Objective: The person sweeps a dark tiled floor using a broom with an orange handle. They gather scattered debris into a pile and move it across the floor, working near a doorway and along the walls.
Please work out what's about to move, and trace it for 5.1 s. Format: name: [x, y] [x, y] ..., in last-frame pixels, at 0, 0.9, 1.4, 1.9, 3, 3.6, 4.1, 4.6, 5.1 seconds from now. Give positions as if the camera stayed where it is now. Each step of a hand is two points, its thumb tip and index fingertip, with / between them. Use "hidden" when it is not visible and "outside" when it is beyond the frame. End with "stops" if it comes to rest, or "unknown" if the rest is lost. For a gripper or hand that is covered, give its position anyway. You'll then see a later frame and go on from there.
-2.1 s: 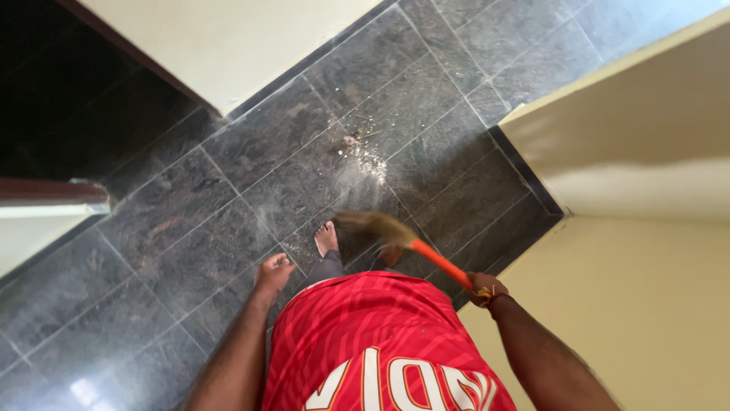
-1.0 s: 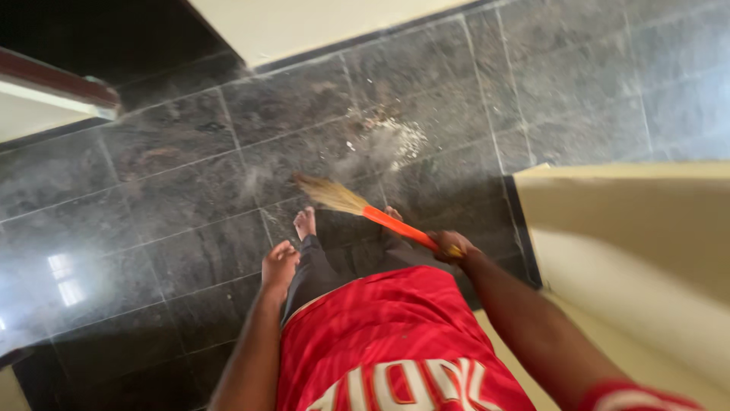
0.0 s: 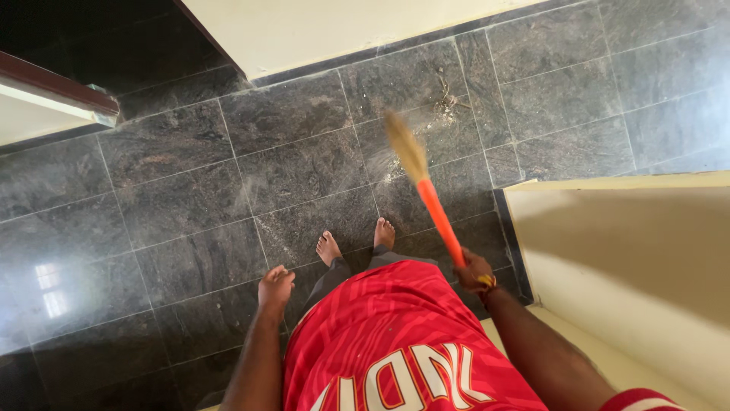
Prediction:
grass broom with orange handle: [425, 188] [438, 194] [404, 237] [413, 201] [151, 328] [195, 298] [160, 294] [185, 337] [210, 302]
left hand: [293, 273]/[286, 268] [285, 257]/[273, 248] [296, 278]/[283, 271] [313, 273]/[314, 272] [215, 373]/[216, 381] [228, 344]/[218, 339] [196, 377]/[184, 368] [220, 373]/[214, 372] [225, 386]/[216, 372]
right hand: [455, 267]/[455, 251] [465, 269]/[467, 253] [463, 274]/[458, 264] [459, 263]/[460, 254] [270, 294]/[270, 279] [307, 298]/[311, 283] [316, 291]/[319, 277] [330, 291]/[334, 278] [321, 284]/[322, 273]

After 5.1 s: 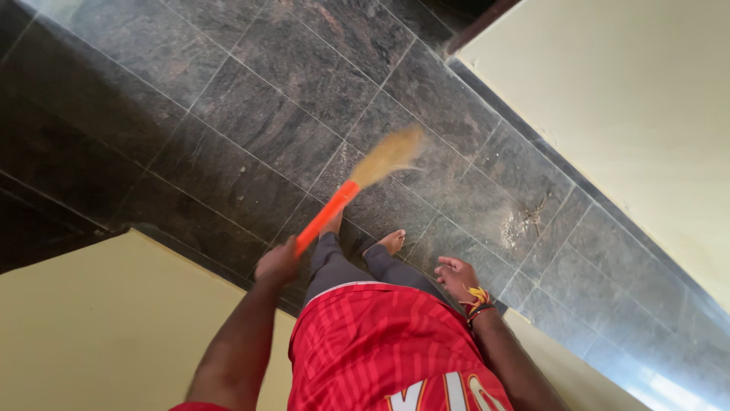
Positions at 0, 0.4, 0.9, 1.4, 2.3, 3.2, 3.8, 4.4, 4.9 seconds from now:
grass broom with orange handle: [348, 191] [190, 198] [346, 195] [390, 175] [475, 205] [351, 67] [515, 122] [428, 71] [534, 131]
left hand: [295, 264]/[291, 244] [247, 238]/[231, 245] [328, 256]/[316, 255] [331, 243]/[324, 219] [421, 234]/[421, 213] [358, 132]/[341, 125] [447, 122]/[451, 110] [409, 124]/[392, 118] [498, 158]/[491, 154]
right hand: [441, 267]/[439, 258] [443, 273]/[442, 263] [442, 284]/[441, 275] [460, 289]/[458, 279] [502, 291]/[498, 284] [505, 277]/[499, 274] [534, 182]/[530, 176] [528, 251]/[522, 247] [531, 291]/[525, 287]

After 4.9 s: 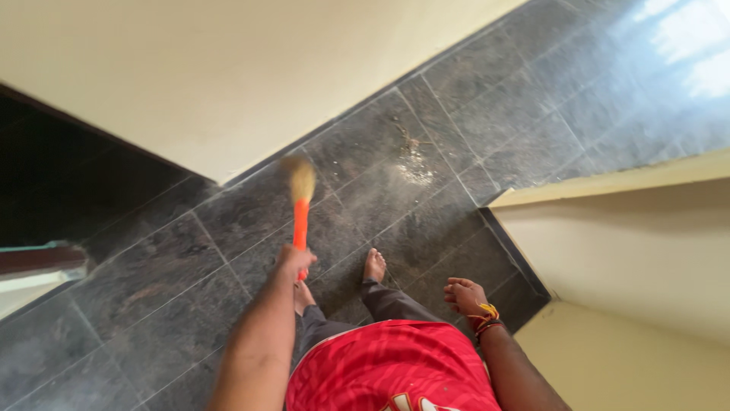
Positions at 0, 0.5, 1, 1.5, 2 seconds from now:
grass broom with orange handle: [301, 208] [365, 203] [223, 316] [337, 246] [316, 225]
left hand: [314, 257]/[308, 260] [323, 280]/[315, 259] [254, 375]/[244, 378] [319, 309]/[313, 304] [311, 304]/[297, 295]
right hand: [453, 286]/[449, 281] [444, 272]/[439, 266] [441, 288]/[436, 284] [440, 274]/[434, 270] [453, 286]/[447, 282]

